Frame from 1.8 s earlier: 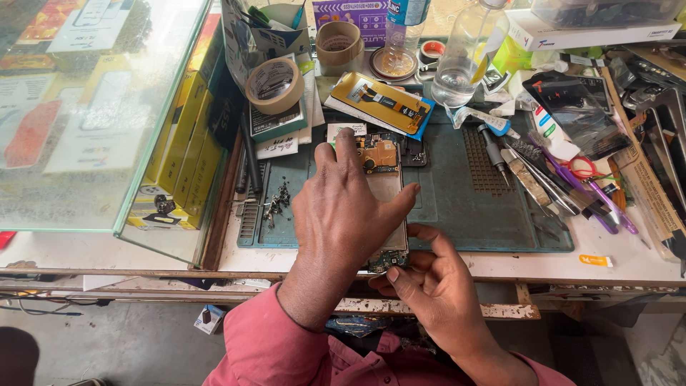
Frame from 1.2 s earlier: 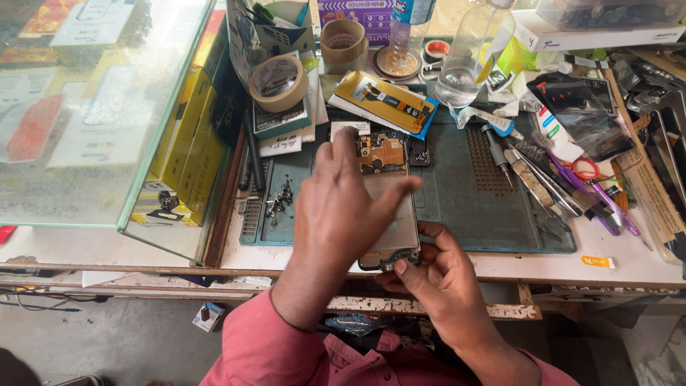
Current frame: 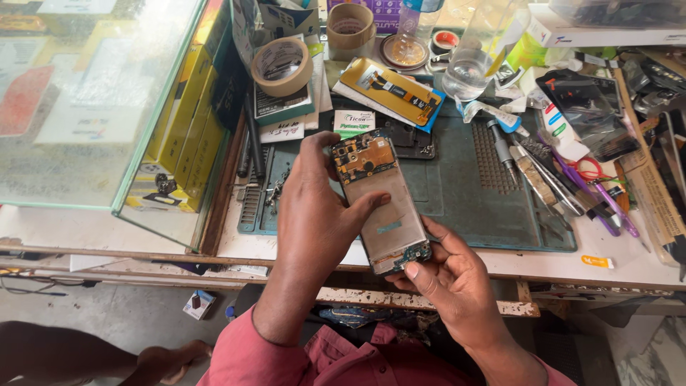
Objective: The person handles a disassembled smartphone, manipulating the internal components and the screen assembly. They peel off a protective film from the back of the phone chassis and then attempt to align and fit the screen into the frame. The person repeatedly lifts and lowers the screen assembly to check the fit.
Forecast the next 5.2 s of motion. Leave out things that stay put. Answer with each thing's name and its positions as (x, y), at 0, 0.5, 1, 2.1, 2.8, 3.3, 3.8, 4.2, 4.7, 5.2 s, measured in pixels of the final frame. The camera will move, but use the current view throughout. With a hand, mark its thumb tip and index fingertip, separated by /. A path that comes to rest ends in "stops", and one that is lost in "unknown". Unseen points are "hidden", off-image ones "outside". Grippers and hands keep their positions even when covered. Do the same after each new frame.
disassembled smartphone chassis: (381, 203) (383, 204) (385, 200) (398, 184) (420, 214) (422, 205) (425, 172) (429, 180) (417, 200) (423, 197)
left hand: (385, 196)/(333, 135) (392, 200)/(333, 135) (391, 202)/(326, 129) (420, 253)/(401, 213) (389, 191)/(377, 136) (378, 172)/(373, 158) (366, 164)/(360, 152) (371, 184)/(363, 177) (364, 218)/(360, 205) (367, 205)/(361, 194)
right hand: (412, 266)/(415, 220) (417, 265)/(417, 223) (421, 260)/(423, 221) (442, 251)/(439, 213) (484, 256)/(467, 216) (500, 222)/(478, 196) (484, 187)/(487, 170) (487, 191)/(490, 178) (477, 228)/(481, 216) (481, 219)/(487, 205)

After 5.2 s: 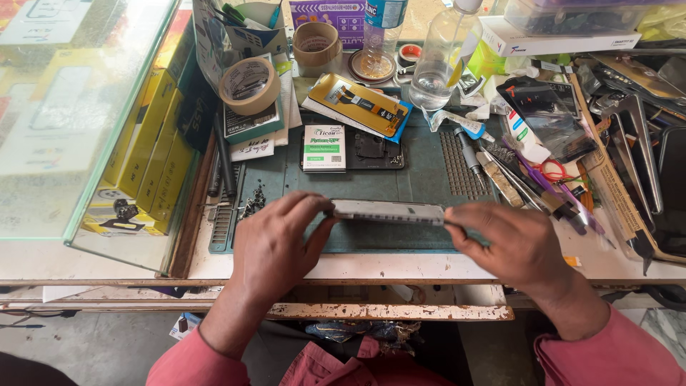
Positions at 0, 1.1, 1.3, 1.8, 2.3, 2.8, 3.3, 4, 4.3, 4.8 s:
disassembled smartphone chassis: (386, 211) (383, 230) stops
left hand: (333, 221)/(326, 211) (327, 248)/(326, 239) (327, 253)/(325, 242) (328, 259)/(329, 245) (336, 260)/(331, 249) (366, 263)/(357, 193) (365, 265)/(349, 200) (383, 296)/(367, 236) (383, 295)/(378, 242) (393, 309)/(378, 237)
right hand: (445, 229)/(449, 215) (443, 255)/(444, 242) (446, 261)/(443, 247) (461, 267)/(444, 246) (453, 262)/(446, 241) (445, 262)/(450, 245) (443, 264)/(450, 239) (509, 234)/(510, 225) (516, 221)/(519, 210) (507, 197)/(516, 191)

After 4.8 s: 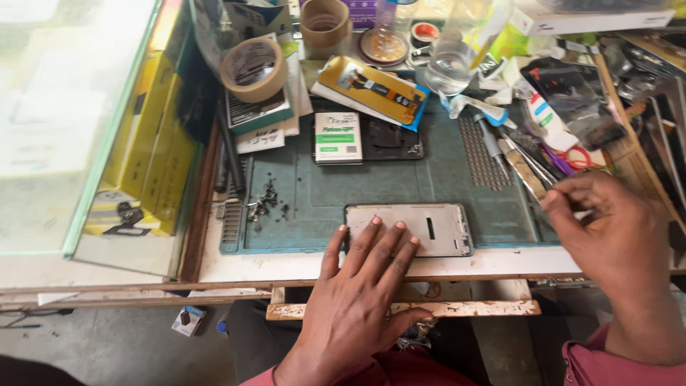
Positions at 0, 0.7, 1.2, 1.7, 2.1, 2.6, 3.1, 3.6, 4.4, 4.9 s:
small thin metal scraper blade: (568, 202) (370, 207) (363, 208) (361, 210) (370, 209) hidden hidden hidden (426, 208) (424, 208)
left hand: (427, 316)/(409, 239) (416, 299)/(406, 246) (415, 297)/(404, 252) (413, 297)/(404, 249) (411, 292)/(405, 251) (411, 292)/(404, 252) (414, 292)/(405, 250) (411, 293)/(405, 245) (415, 291)/(413, 242) (416, 291)/(413, 242)
right hand: (547, 195)/(556, 189) (368, 207)/(364, 195) (362, 213)/(361, 203) (358, 212)/(364, 206) (360, 211)/(372, 209) (364, 210)/(370, 204) (368, 212)/(374, 206) (364, 204)/(369, 197) (424, 212)/(427, 206) (420, 212)/(425, 206)

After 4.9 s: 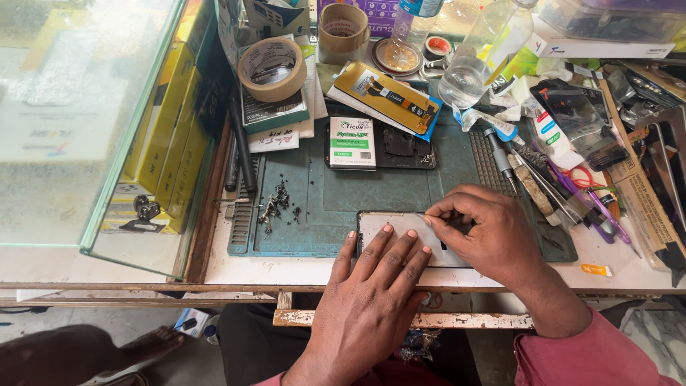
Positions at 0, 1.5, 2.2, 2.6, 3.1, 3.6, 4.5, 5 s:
small thin metal scraper blade: (433, 217) hidden hidden hidden hidden (502, 200) (501, 217) (498, 209)
left hand: (423, 299)/(421, 250) (420, 297)/(421, 246) (422, 292)/(425, 245) (427, 293)/(427, 245) (424, 291)/(426, 242) (425, 291)/(428, 240) (423, 291)/(425, 240) (406, 282)/(404, 230)
right hand: (429, 221)/(433, 214) (470, 219)/(476, 213) (485, 222)/(489, 216) (486, 220)/(491, 216) (488, 222)/(493, 220) (505, 207)/(507, 198) (498, 223)/(501, 216) (501, 213)/(493, 208)

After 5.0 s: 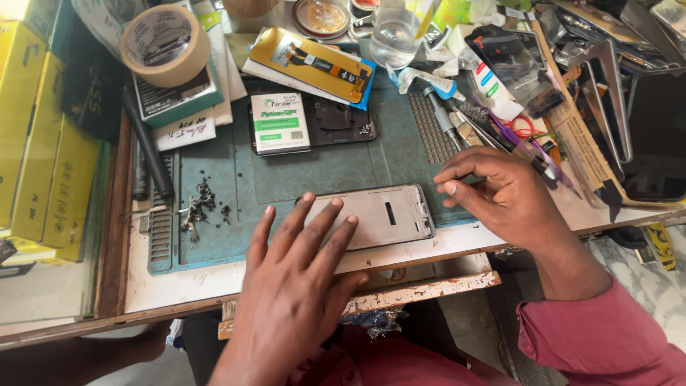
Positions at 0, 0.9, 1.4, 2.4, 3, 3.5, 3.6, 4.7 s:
small thin metal scraper blade: (446, 182) (421, 185) (418, 186) (431, 223) (431, 229) stops
left hand: (358, 277)/(348, 221) (350, 259)/(347, 215) stops
right hand: (449, 186)/(441, 182) (429, 192)/(419, 181) (426, 195)/(417, 184) (444, 232)/(429, 222) (442, 237)/(430, 229) (444, 234)/(436, 224) (443, 234)/(435, 226) (448, 235)/(437, 232)

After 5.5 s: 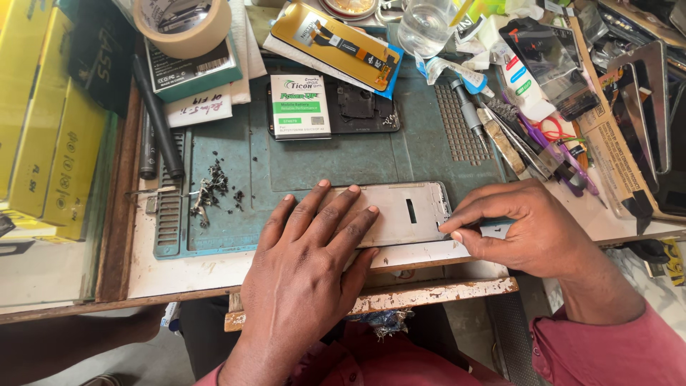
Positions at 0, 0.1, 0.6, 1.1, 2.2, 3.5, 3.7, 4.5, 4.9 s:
small thin metal scraper blade: (448, 233) (447, 234) (414, 239) (379, 244) (335, 247) (326, 239) (325, 237) (325, 232) (327, 252)
left hand: (371, 253)/(370, 208) (371, 255)/(370, 209) (369, 254)/(368, 209) (369, 257)/(364, 207) (338, 258)/(316, 218) (338, 262)/(308, 212) (341, 261)/(307, 213) (342, 261)/(308, 212) (335, 264)/(307, 214)
right hand: (460, 239)/(449, 228) (457, 241)/(446, 229) (424, 242)/(413, 234) (391, 247)/(379, 238) (346, 248)/(332, 239) (333, 245)/(331, 232) (330, 241)/(329, 230) (331, 237)/(330, 225) (335, 259)/(330, 247)

